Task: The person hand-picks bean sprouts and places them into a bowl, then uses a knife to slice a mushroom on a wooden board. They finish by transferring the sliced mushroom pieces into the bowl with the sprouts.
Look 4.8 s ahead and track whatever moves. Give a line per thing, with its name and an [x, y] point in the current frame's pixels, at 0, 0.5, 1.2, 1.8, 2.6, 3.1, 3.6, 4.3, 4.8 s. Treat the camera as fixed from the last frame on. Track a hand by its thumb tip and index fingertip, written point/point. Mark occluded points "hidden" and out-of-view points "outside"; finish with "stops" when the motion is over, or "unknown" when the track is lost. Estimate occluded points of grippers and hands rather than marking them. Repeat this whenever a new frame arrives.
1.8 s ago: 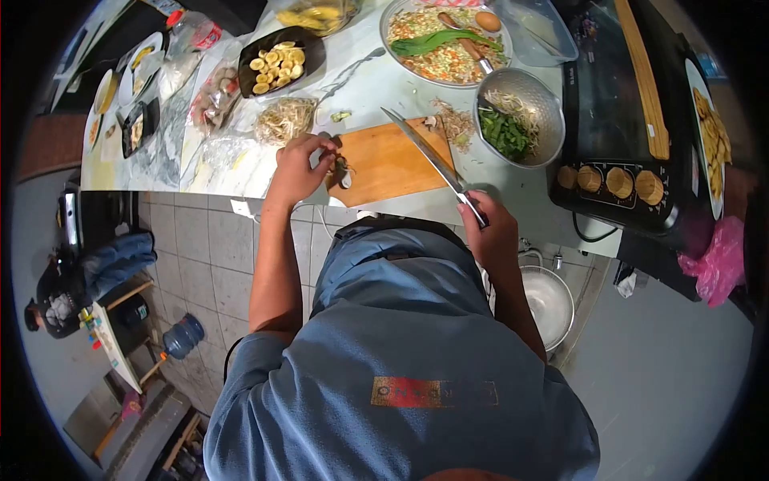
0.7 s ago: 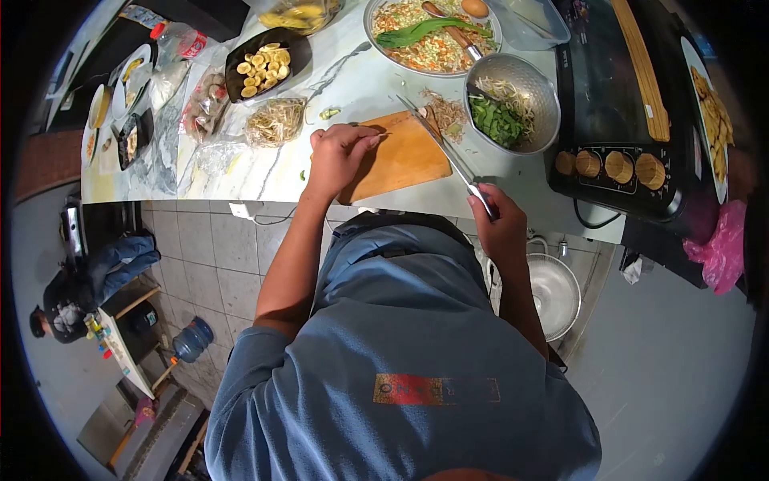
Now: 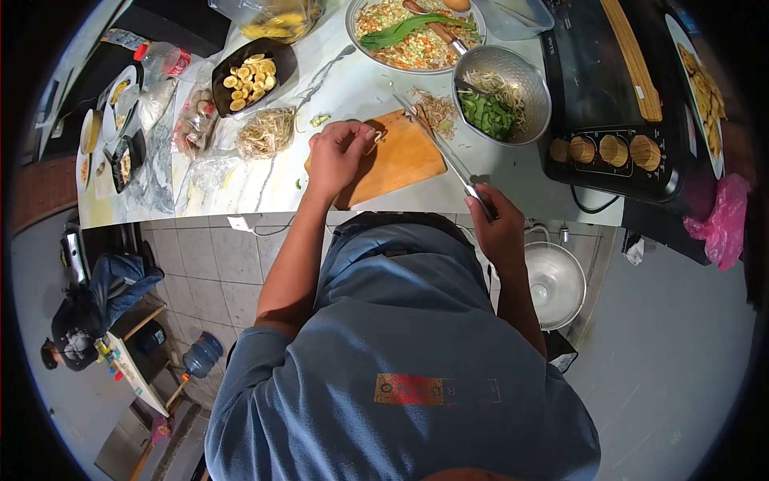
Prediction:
long kitchen knife with black handle: [446, 152] [459, 154] [458, 158] [454, 163] [448, 170] [436, 179] [434, 181] [450, 171] [474, 161]
small pinch of pale bean sprouts: [377, 138] [394, 137] [402, 143] stops
left hand: [370, 136]/[369, 134] [389, 130]/[393, 119] [396, 150]/[389, 137] [398, 151]/[387, 147] [391, 149]/[383, 147] [389, 151]/[384, 146] [390, 152]/[384, 148] [390, 151]/[385, 147] [397, 154]/[388, 149]
right hand: [470, 199]/[475, 189] [479, 204]/[485, 194] [479, 205]/[483, 195] [476, 208]/[479, 198] [472, 216]/[473, 203] [463, 223]/[465, 209] [459, 225]/[462, 212] [469, 216]/[473, 198] [487, 210]/[492, 192]

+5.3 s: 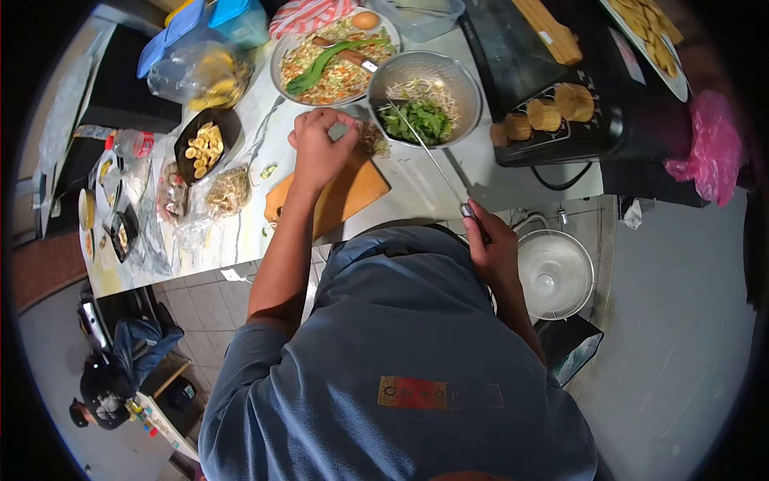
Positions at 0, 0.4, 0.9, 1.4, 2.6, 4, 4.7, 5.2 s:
long kitchen knife with black handle: [439, 170] [481, 172] [407, 174] [359, 200] [364, 204] [420, 189] [359, 185] [362, 185]
small pinch of pale bean sprouts: [359, 126] [397, 87] hidden hidden hidden hidden hidden hidden
left hand: [357, 130]/[351, 125] [389, 86]/[385, 80] [297, 155]/[289, 152] [316, 196]/[308, 195] [316, 192]/[313, 194] [315, 99]/[315, 97] [264, 224]/[259, 211] [272, 217]/[265, 213]
right hand: [465, 221]/[468, 201] [497, 225]/[501, 209] [444, 212]/[443, 194] [397, 225]/[395, 211] [394, 237]/[395, 218] [460, 228]/[461, 208] [404, 201]/[397, 185] [405, 204]/[400, 189]

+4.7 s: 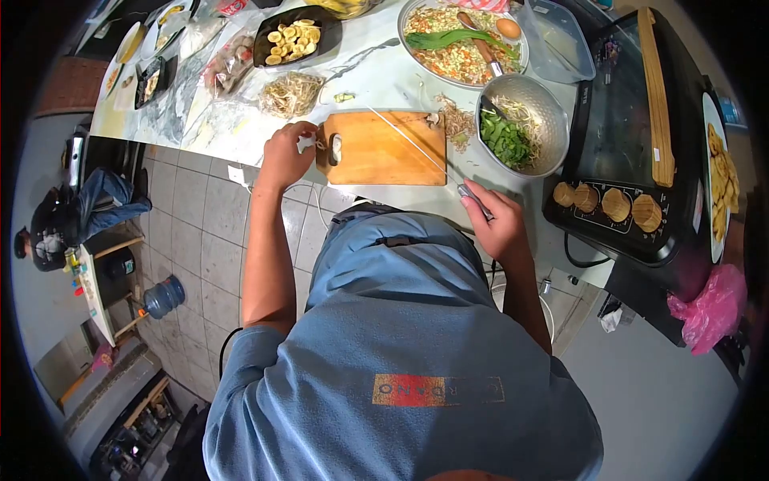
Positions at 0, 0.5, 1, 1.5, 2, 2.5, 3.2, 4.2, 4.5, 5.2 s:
long kitchen knife with black handle: [434, 162] [435, 164] [468, 177] [468, 176] [465, 175] [464, 174] [460, 178] [447, 177] [447, 176] [460, 175]
small pinch of pale bean sprouts: [321, 144] [330, 139] [403, 136] [398, 132] [389, 128] [395, 124] [406, 126] stops
left hand: [311, 143]/[313, 129] [325, 141]/[318, 135] [401, 136]/[403, 129] [391, 128]/[394, 125] [381, 122]/[379, 119] [390, 115]/[387, 115] [400, 129]/[391, 126] stops
right hand: [466, 201]/[468, 183] [465, 204]/[467, 188] [483, 220]/[489, 203] [478, 221]/[486, 205] [476, 220]/[482, 203] [475, 218]/[482, 202] [471, 219]/[477, 204] [462, 218]/[468, 202] [463, 219]/[468, 203] [467, 218]/[475, 203]

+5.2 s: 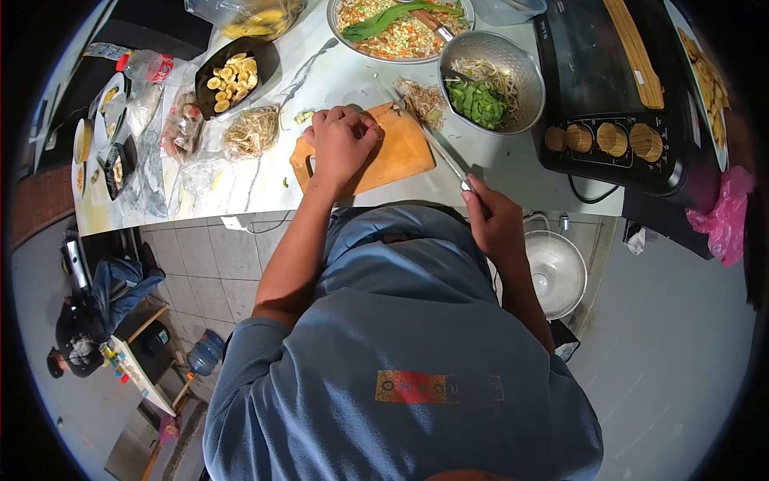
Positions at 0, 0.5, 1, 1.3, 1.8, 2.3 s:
long kitchen knife with black handle: [445, 155] [429, 159] [452, 157] [458, 157] [466, 172] [474, 171]
small pinch of pale bean sprouts: [379, 127] [375, 129] [376, 128] [376, 131] [416, 89] [431, 48]
left hand: [371, 133]/[366, 130] [368, 137]/[363, 132] [371, 132]/[367, 126] [375, 135]/[366, 128] [410, 91]/[403, 85] [434, 49]/[424, 45]
right hand: [466, 196]/[469, 178] [457, 196]/[458, 179] [475, 198]/[478, 183] [475, 201]/[478, 186] [488, 214]/[490, 199] [496, 220]/[497, 206]

